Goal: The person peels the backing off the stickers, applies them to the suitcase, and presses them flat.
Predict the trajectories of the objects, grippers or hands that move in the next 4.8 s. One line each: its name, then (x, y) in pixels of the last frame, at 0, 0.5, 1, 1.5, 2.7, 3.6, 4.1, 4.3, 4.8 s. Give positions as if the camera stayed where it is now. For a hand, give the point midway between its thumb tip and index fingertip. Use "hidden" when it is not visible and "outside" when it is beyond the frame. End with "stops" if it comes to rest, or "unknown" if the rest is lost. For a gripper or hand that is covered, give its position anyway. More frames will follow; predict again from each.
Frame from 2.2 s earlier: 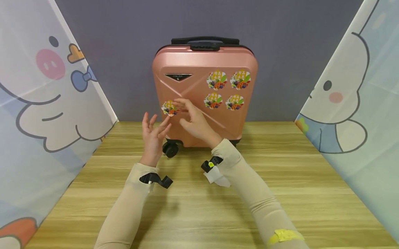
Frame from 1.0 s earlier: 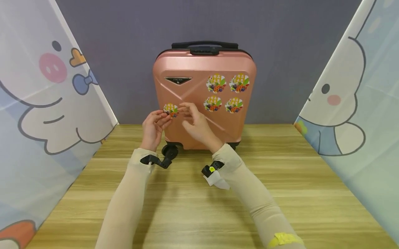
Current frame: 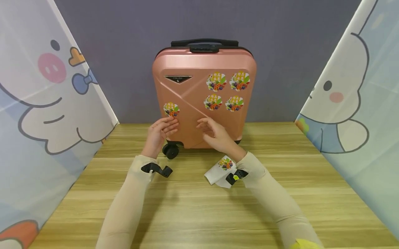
left hand: (168, 119) (188, 138) (207, 156) (215, 165) (216, 162) (214, 160) stops
right hand: (199, 128) (213, 142) (223, 153) (225, 162) stops

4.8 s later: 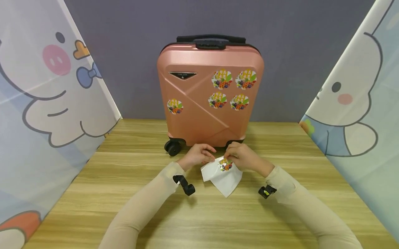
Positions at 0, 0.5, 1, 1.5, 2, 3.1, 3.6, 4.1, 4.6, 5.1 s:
round fruit sticker: (226, 165) (224, 163) (225, 164) (228, 165) (227, 165) (222, 158) (221, 153) (216, 148) (211, 143) (206, 136)
left hand: (216, 158) (214, 157) (213, 158) (211, 160) (210, 161) (213, 155) (214, 156) (209, 150) (204, 145) (197, 137)
right hand: (226, 161) (227, 159) (227, 161) (228, 161) (228, 159) (225, 152) (224, 147) (223, 141) (218, 138) (213, 131)

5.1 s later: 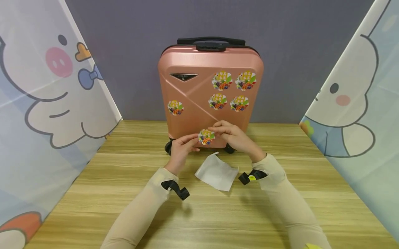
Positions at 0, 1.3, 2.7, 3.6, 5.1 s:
round fruit sticker: (206, 136) (196, 123) (193, 117) stops
left hand: (197, 138) (185, 126) (182, 121) (181, 121) (174, 123)
right hand: (213, 131) (202, 120) (200, 110) (202, 111) (191, 113)

